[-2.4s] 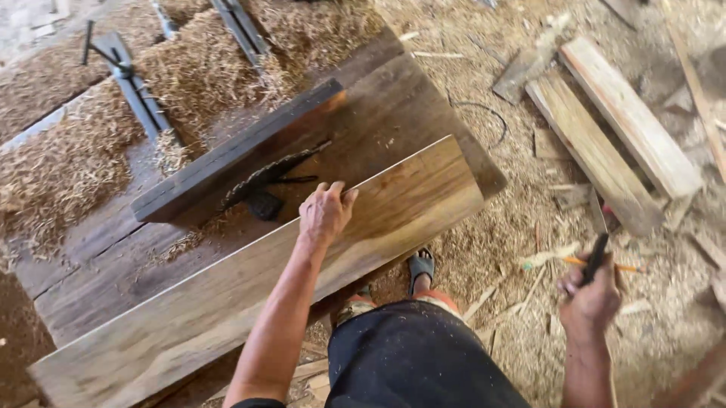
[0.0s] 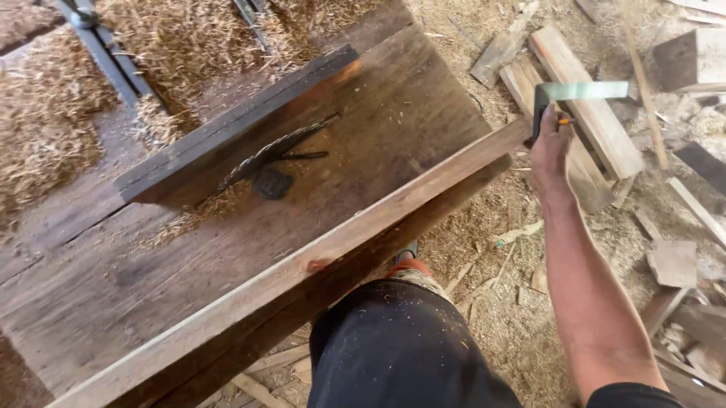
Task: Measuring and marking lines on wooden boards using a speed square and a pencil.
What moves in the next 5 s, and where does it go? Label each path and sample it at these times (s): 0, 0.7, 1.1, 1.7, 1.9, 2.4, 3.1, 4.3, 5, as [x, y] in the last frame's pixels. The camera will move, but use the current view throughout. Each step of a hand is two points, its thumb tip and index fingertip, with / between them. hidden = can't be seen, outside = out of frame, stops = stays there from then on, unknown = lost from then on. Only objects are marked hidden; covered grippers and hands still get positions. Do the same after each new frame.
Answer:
long wide wooden board: hidden [334, 251] [409, 188] [372, 169] [373, 159] [366, 161] [362, 171] [354, 193] [354, 199]
metal try square with black handle: [561, 93] [475, 127] [549, 141] [506, 140] [508, 142] [497, 146] [497, 131] [493, 134] [504, 132]
orange-yellow pencil: [564, 121] [466, 215] [673, 162] [556, 156] [560, 154] [555, 149] [551, 116] [532, 125] [569, 137]
right hand: [559, 107]/[544, 119] [449, 201]/[463, 187] [629, 159]/[633, 142] [524, 163]/[532, 159] [531, 163]/[537, 159] [529, 157]/[530, 151] [526, 123]/[521, 121] [508, 128]/[510, 127] [539, 139]/[538, 139]

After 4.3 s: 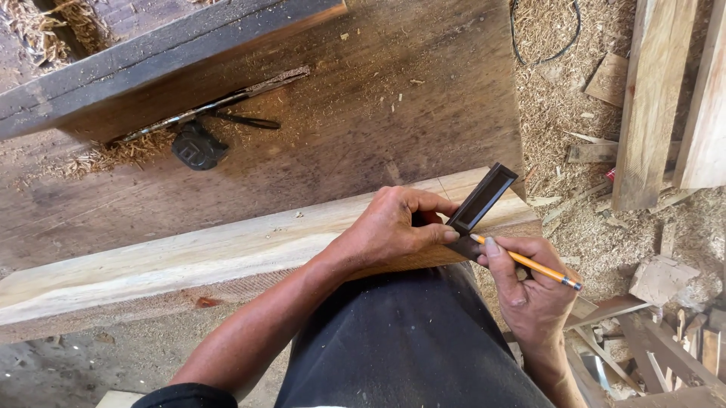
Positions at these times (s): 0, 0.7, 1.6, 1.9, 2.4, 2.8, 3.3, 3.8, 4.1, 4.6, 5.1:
long wide wooden board: [252, 258] [254, 261] [257, 262] [253, 268] [226, 281] [222, 255] [257, 243] [227, 277] stops
metal try square with black handle: [467, 247] [481, 255] [475, 252] [503, 270] [595, 295] [681, 319] [494, 372] [292, 366] outside [188, 379] outside
orange-yellow pencil: [525, 262] [567, 290] [526, 267] [623, 302] [686, 311] [683, 356] [518, 381] [336, 367] outside [313, 402] [229, 386]
left hand: [451, 235]/[458, 212] [451, 237]/[459, 211] [452, 235]/[460, 211] [454, 235]/[462, 210] [305, 311]/[295, 221] [239, 271]/[236, 249] [309, 289]/[312, 263] outside/[297, 395] [276, 392]/[269, 375] [205, 382]/[214, 366] outside
right hand: [494, 243]/[499, 241] [532, 263]/[533, 261] [501, 247]/[505, 243] [577, 273]/[574, 273] [654, 302]/[619, 303] [664, 340]/[627, 342] [521, 371]/[498, 365] [327, 376]/[332, 376] outside outside/[313, 400] [225, 393]/[230, 378]

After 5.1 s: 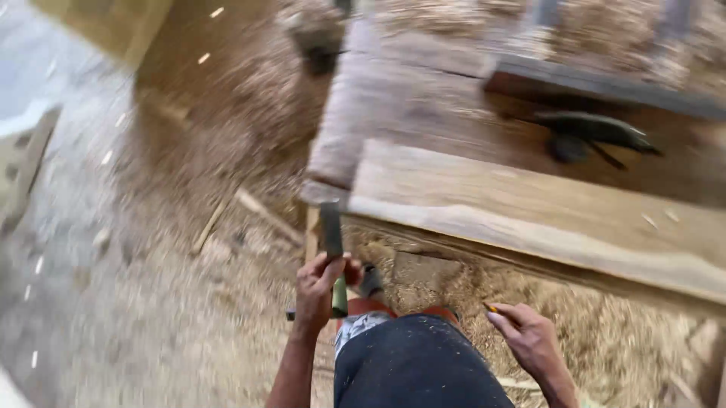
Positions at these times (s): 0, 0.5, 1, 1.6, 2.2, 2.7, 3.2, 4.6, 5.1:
metal try square with black handle: [336, 266] [340, 254] [345, 229] [345, 230] [354, 185] stops
orange-yellow pencil: [495, 311] [453, 250] [491, 194] [459, 157] [441, 143] [456, 140] [442, 129] [388, 135] [390, 136]
left hand: [340, 256]/[351, 256] [342, 234]/[349, 239] [350, 207]/[356, 213] [357, 206]/[361, 214] [359, 164]/[351, 151] [362, 164]/[353, 156] stops
right hand: [494, 313]/[493, 306] [453, 256]/[453, 249] [495, 202]/[490, 195] [463, 162]/[458, 158] [441, 148]/[438, 148] [450, 137]/[449, 143] [432, 131]/[427, 131] [378, 141]/[381, 139] [378, 142]/[381, 140]

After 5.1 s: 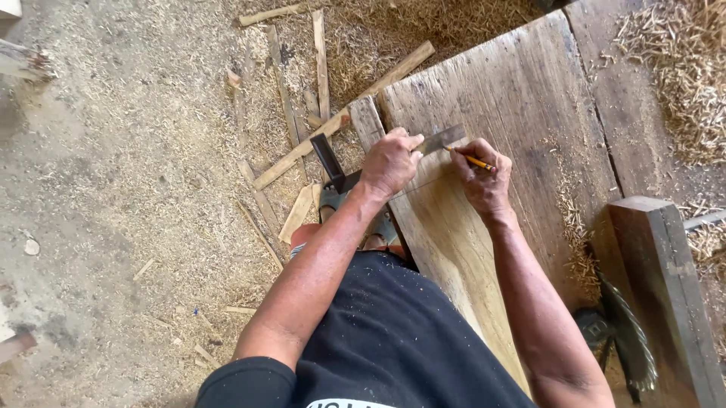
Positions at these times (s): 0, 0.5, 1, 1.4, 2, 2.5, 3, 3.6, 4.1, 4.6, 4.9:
metal try square with black handle: [391, 159] [393, 165] [401, 177] [405, 173] [403, 175] [402, 175] [403, 175] [400, 175] [439, 200] [451, 196] [461, 196]
orange-yellow pencil: [471, 160] [465, 193] [512, 205] [509, 192] [482, 179] [479, 182] [477, 181] [470, 178] [487, 241] [483, 240] [446, 258]
left hand: [422, 153]/[423, 139] [421, 153]/[424, 137] [428, 171]/[432, 153] [429, 169]/[432, 155] [430, 170]/[431, 155] [428, 170]/[429, 155] [428, 170]/[430, 154] [424, 166]/[428, 154] [431, 149]/[426, 154] [435, 140]/[421, 140] [436, 140]/[424, 147]
right hand: [455, 151]/[459, 152] [450, 187]/[448, 193] [520, 187]/[489, 193] [493, 182]/[490, 178] [466, 171]/[470, 172] [462, 174]/[465, 171] [460, 175]/[463, 172] [455, 175]/[456, 173] [470, 233]/[453, 232] [470, 238]/[474, 231] [442, 268]/[445, 247]

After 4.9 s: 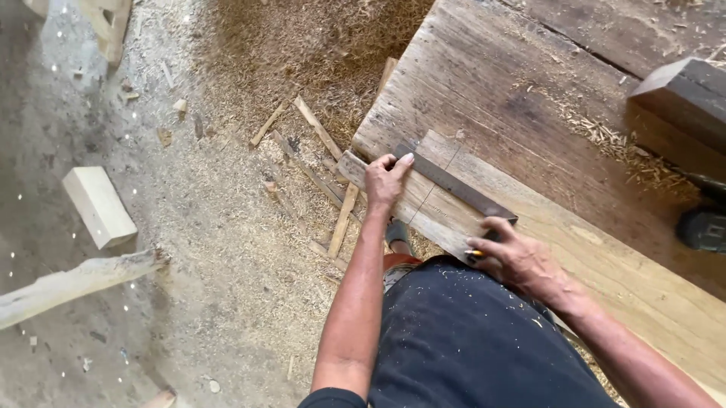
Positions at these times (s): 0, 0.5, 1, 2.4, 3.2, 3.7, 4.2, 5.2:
metal try square with black handle: [459, 189] [462, 187] [462, 188] [452, 186] [452, 185] [453, 184] [457, 195] [375, 234]
orange-yellow pencil: [476, 253] [481, 250] [480, 251] [443, 143] [457, 161] [469, 165] [476, 132] [449, 256]
left hand: [412, 156]/[408, 167] [412, 156]/[407, 162] [412, 156]/[408, 162] [413, 159]/[406, 167] [414, 156]/[407, 165] [414, 157]/[406, 167] [403, 163]/[400, 171] [376, 231]/[385, 227]
right hand: [479, 264]/[470, 243] [486, 264]/[475, 245] [485, 264]/[475, 244] [427, 146]/[426, 146] [442, 162]/[444, 159] [450, 167]/[450, 165] [460, 137]/[455, 138] [435, 272]/[442, 271]

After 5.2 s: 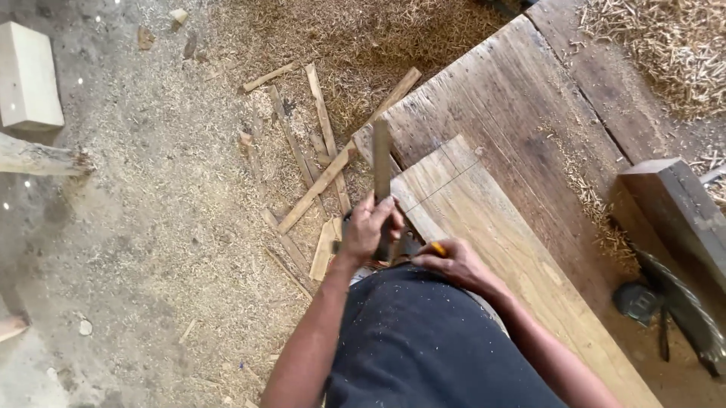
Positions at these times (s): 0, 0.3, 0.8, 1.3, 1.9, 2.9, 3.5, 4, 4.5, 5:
metal try square with black handle: [382, 204] [371, 196] [400, 181] [401, 177] [401, 175] [399, 180] [356, 207] stops
orange-yellow pencil: [438, 249] [523, 233] [496, 145] [479, 143] [474, 131] [474, 132] [417, 163] [420, 163] [417, 175] [419, 166]
left hand: [386, 200]/[393, 201] [374, 203]/[373, 193] [412, 186]/[408, 166] [411, 183]/[408, 166] [398, 179]/[402, 162] [388, 194]/[386, 174] [338, 215]/[348, 204] [375, 200]/[375, 192] [373, 205]/[375, 198] [383, 200]/[374, 184]
right hand: [421, 260]/[424, 262] [495, 229]/[489, 232] [481, 148]/[479, 142] [471, 151]/[466, 140] [451, 141]/[466, 144] [451, 143]/[468, 145] [412, 175]/[408, 159] [409, 177]/[409, 162] [408, 183]/[405, 166] [407, 182]/[409, 159]

